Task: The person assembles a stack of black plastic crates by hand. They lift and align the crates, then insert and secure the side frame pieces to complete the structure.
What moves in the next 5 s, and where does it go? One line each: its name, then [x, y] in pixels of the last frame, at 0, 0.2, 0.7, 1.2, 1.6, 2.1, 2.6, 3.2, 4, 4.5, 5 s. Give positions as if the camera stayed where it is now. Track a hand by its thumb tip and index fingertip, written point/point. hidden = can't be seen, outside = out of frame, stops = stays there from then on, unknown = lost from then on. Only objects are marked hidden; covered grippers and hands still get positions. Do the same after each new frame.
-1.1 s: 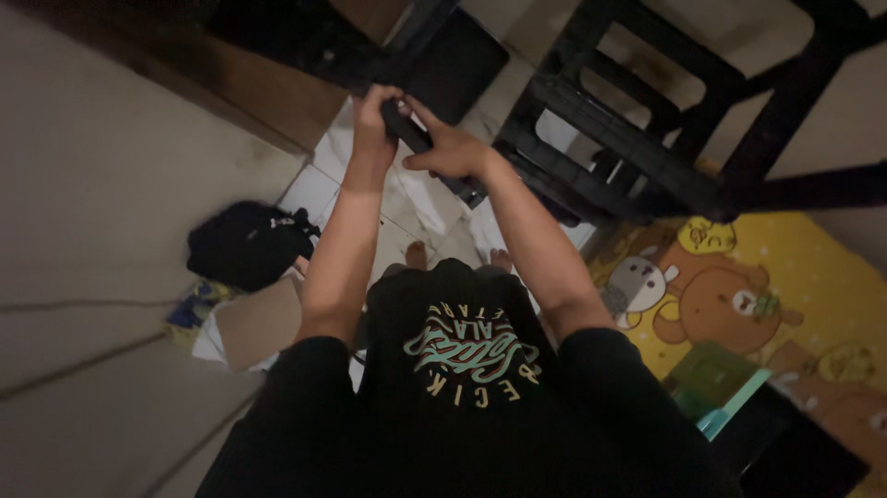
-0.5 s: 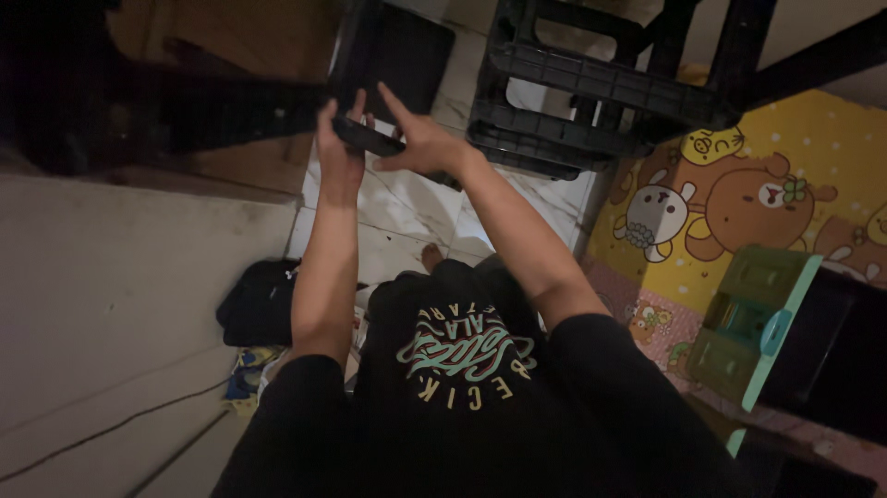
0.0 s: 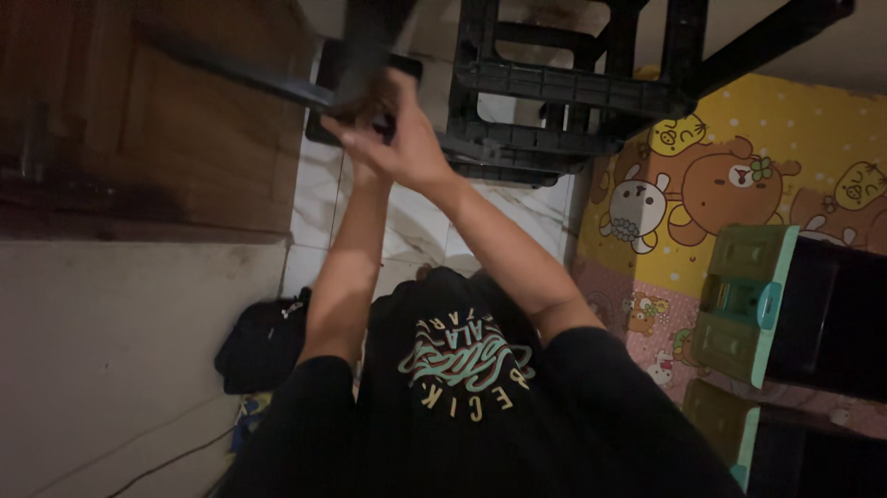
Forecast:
black plastic crate frame with legs: [305, 62] [391, 50] [540, 33] outside [587, 4] [571, 23] [556, 33] [550, 31] outside [856, 141] outside
left hand: [337, 101]/[369, 83] [366, 101]/[374, 84] [433, 76]/[362, 45] [474, 65]/[454, 39] [479, 78]/[462, 57] [474, 85]/[448, 56] [465, 91]/[439, 60] [459, 31]/[417, 5] outside unknown
right hand: [348, 138]/[381, 64] [374, 104]/[393, 74] [490, 61]/[484, 45] [531, 39]/[516, 33] [532, 53]/[517, 46] [528, 64]/[504, 64] [534, 66]/[510, 84] [557, 58]/[536, 70] outside [808, 85]/[807, 66] [834, 177]/[831, 154]

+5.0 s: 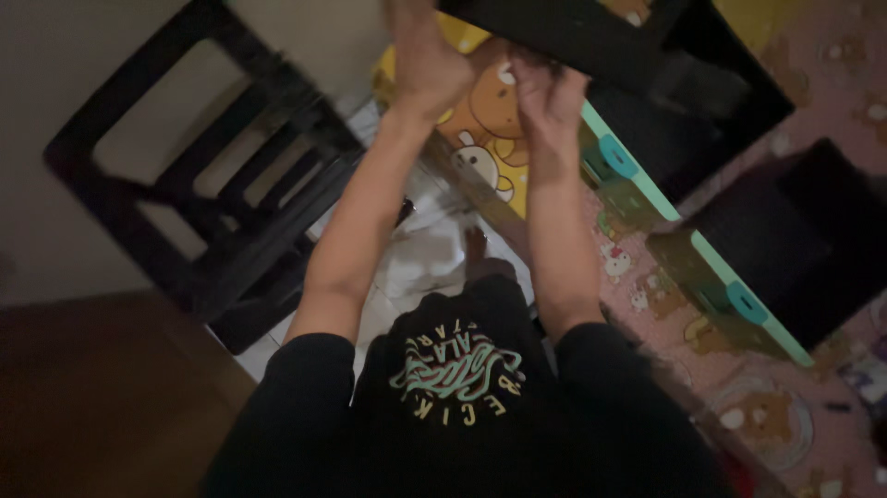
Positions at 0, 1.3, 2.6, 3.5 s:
black plastic crate frame with legs: [596, 41] [551, 20] [577, 45] [493, 26]
left hand: [499, 39]/outside [464, 76]/[456, 76] [503, 100]/[483, 83] [438, 192]/[424, 180]
right hand: [571, 42]/[550, 27] [567, 83]/[551, 82] [579, 118]/[546, 129] [433, 186]/[427, 191]

